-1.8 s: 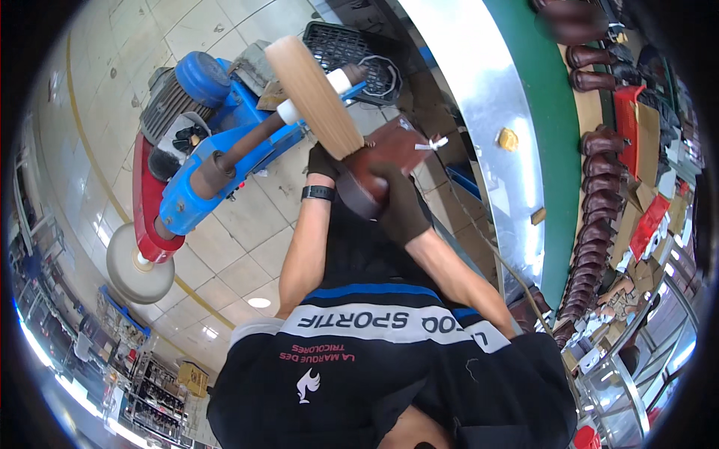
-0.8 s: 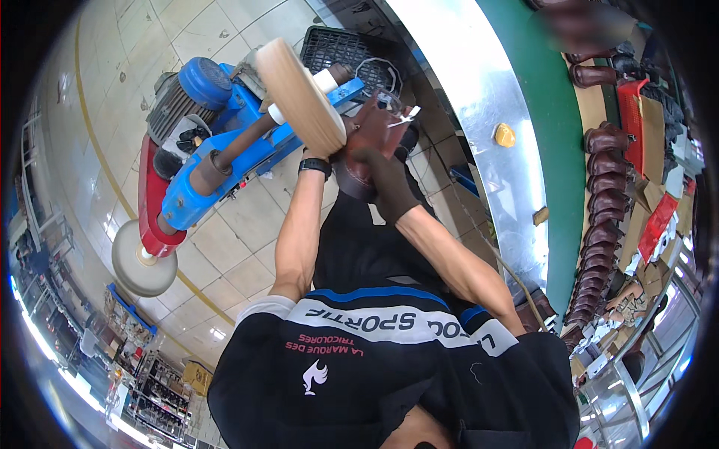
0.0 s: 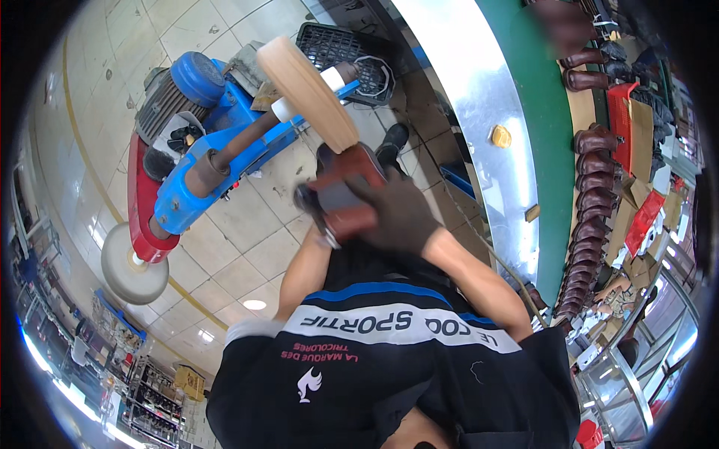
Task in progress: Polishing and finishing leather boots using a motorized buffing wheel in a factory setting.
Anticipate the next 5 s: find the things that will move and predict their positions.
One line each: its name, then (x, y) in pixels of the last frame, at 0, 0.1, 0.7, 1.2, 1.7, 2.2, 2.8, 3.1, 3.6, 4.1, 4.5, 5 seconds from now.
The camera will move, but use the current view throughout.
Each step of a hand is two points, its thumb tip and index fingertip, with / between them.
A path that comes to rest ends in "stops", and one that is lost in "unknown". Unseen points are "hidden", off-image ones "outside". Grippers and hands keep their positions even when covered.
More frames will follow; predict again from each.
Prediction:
brown leather ankle boot: (346, 193) (365, 217) (618, 164) (589, 124) stops
brown leather ankle boot: (584, 80) (584, 80) (584, 80) (584, 80) (584, 80) (584, 80) (566, 72) (551, 88) (413, 193) (397, 200) (371, 160) (351, 181)
left hand: (348, 174)/(360, 161) (350, 185)/(360, 170) (533, 105)/(528, 85) (446, 110)/(448, 69) (415, 121)/(426, 59) (414, 120)/(424, 57) (416, 121)/(423, 58) (448, 87)/(449, 64) (343, 166)/(364, 136) (329, 158)/(359, 149) (306, 112)/(323, 104) (326, 141)/(347, 138)
right hand: (365, 225)/(355, 183) (398, 254)/(382, 202) (544, 184)/(566, 172) (577, 112)/(587, 124) (487, 130)/(500, 127) (572, 77)/(588, 82) (563, 62)/(570, 81) (538, 79)/(545, 79) (494, 222)/(490, 160) (410, 240)/(405, 213) (372, 166)/(363, 163) (359, 214)/(366, 182)

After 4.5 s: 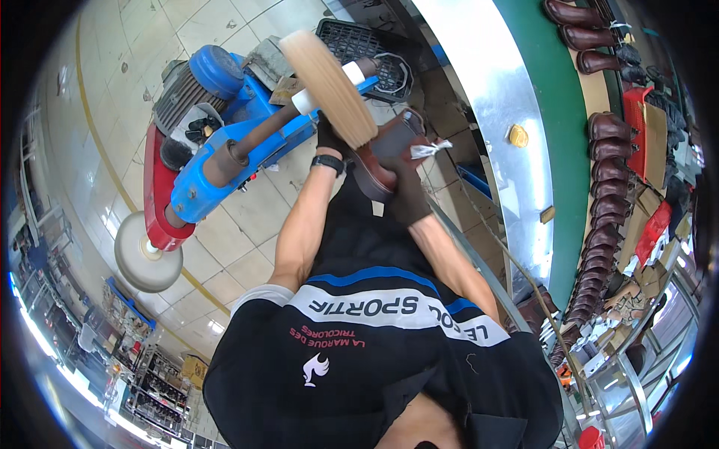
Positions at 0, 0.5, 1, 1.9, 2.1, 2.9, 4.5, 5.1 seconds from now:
brown leather ankle boot: (388, 155) (367, 174) (356, 172) (366, 152) (382, 167) (394, 176) (367, 180) (362, 171)
left hand: (322, 107)/(340, 99) (343, 135)/(363, 132) (362, 145)/(386, 142) (327, 114)/(331, 105) (321, 107)/(343, 101) (328, 124)/(361, 124) (314, 183)/(308, 177) (315, 118)/(308, 120)
right hand: (388, 160)/(379, 157) (374, 207)/(382, 175) (373, 206)/(363, 163) (362, 163)/(358, 155) (375, 186)/(379, 172) (391, 207)/(393, 190) (403, 163)/(378, 177) (378, 205)/(373, 173)

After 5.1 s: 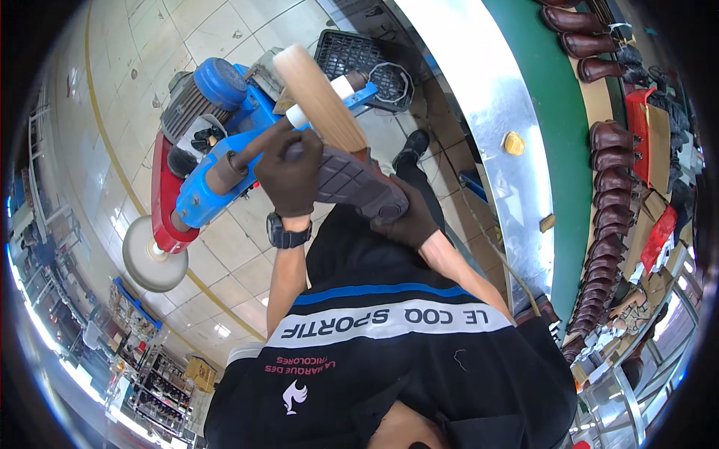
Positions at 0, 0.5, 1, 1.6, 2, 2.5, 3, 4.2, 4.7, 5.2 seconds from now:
brown leather ankle boot: (357, 183) (379, 180) (382, 183) (364, 194) (362, 195) (380, 178) (392, 205) (332, 157) (396, 188) (386, 194)
left hand: (312, 132)/(306, 134) (405, 160)/(414, 151) (335, 153)/(353, 150) (315, 159)/(327, 162) (311, 166)/(326, 166) (336, 162)/(347, 167) (369, 177)/(378, 165) (378, 202)/(394, 186) (371, 164)/(372, 146) (335, 142)/(337, 132)
right hand: (374, 216)/(371, 185) (357, 212)/(360, 181) (377, 177)/(359, 180) (355, 182)/(341, 190) (359, 188)/(344, 195) (374, 227)/(394, 164) (404, 226)/(396, 177) (344, 226)/(358, 147) (374, 215)/(418, 155) (372, 202)/(406, 156)

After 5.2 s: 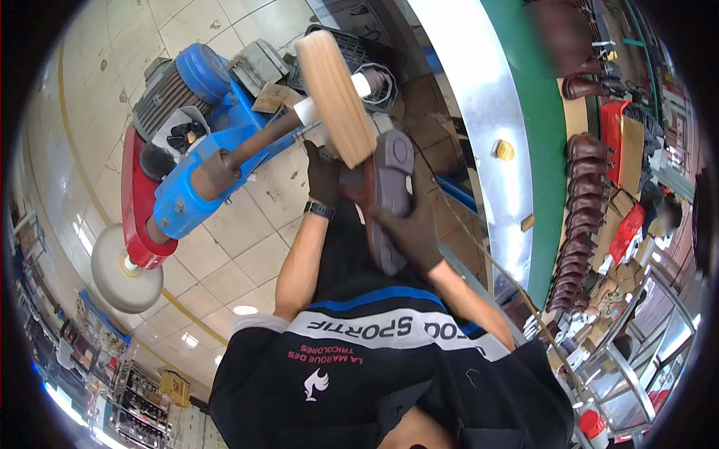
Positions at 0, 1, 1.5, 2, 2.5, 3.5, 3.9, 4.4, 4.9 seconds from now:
brown leather ankle boot: (384, 196) (371, 166) (364, 168) (367, 178) (378, 182) (371, 165) (540, 200) (579, 155) (579, 132)
left hand: (329, 141)/(327, 130) (315, 132)/(350, 131) (306, 134)/(343, 140) (307, 153)/(348, 165) (347, 211)/(341, 186) (338, 173)/(342, 168) (482, 202)/(477, 191) (595, 154)/(614, 157) (425, 134)/(434, 75)
right hand: (377, 205)/(410, 158) (396, 133)/(381, 137) (392, 128)/(367, 142) (399, 144)/(377, 157) (408, 157)/(384, 164) (401, 123)/(380, 148) (546, 222)/(544, 197) (545, 172)/(541, 157) (556, 131)/(552, 132)

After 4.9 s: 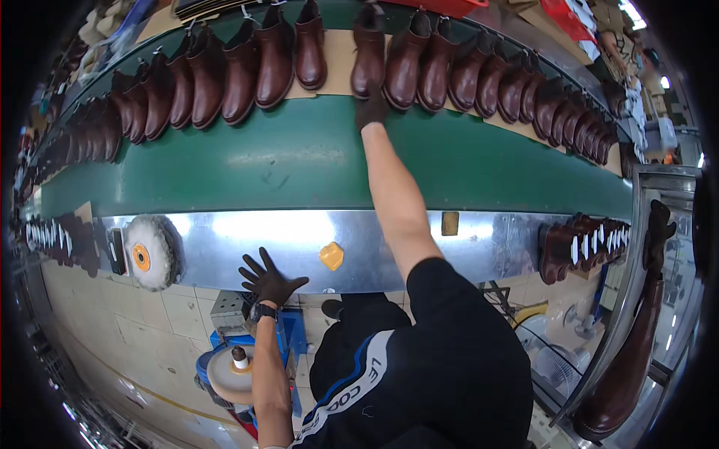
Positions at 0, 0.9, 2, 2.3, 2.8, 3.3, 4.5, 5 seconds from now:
brown leather ankle boot: (310, 51) (310, 51) (310, 51) (310, 51) (310, 51) (310, 51) (287, 291) (292, 294)
left hand: (305, 284)/(258, 252) (289, 287)/(244, 248) unknown
right hand: (367, 87)/(371, 86) (348, 83)/(361, 79) (334, 169)/(338, 149) (291, 81)/(300, 61) (361, 228)/(368, 210) (338, 198)/(344, 181) (296, 319)/(286, 302) (301, 322)/(293, 304)

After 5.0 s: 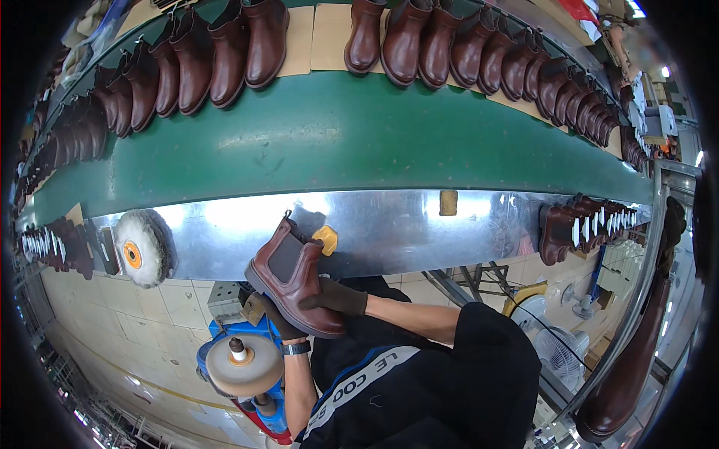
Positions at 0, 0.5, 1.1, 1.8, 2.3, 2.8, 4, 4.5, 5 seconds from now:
brown leather ankle boot: (363, 37) (363, 37) (368, 39) (322, 274) (354, 339) (319, 342) (363, 97) (367, 43) (367, 43)
brown leather ankle boot: (292, 281) (284, 303) (262, 266) (244, 251) stops
left hand: (258, 296)/(276, 271) (255, 317)/(285, 284) (238, 275)/(248, 259) (319, 345)/(298, 294) (307, 343)/(312, 327) (277, 338)/(277, 324) (322, 194)/(318, 168) (278, 275)/(270, 267) (240, 265)/(223, 258)
right hand: (302, 308)/(293, 288) (318, 307)/(298, 282) (368, 12)/(370, 5) (337, 299)/(320, 284) (367, 373)/(317, 359) (318, 380)/(284, 361) (329, 147)/(336, 107) (356, 89)/(375, 73) (369, 235)/(372, 215)

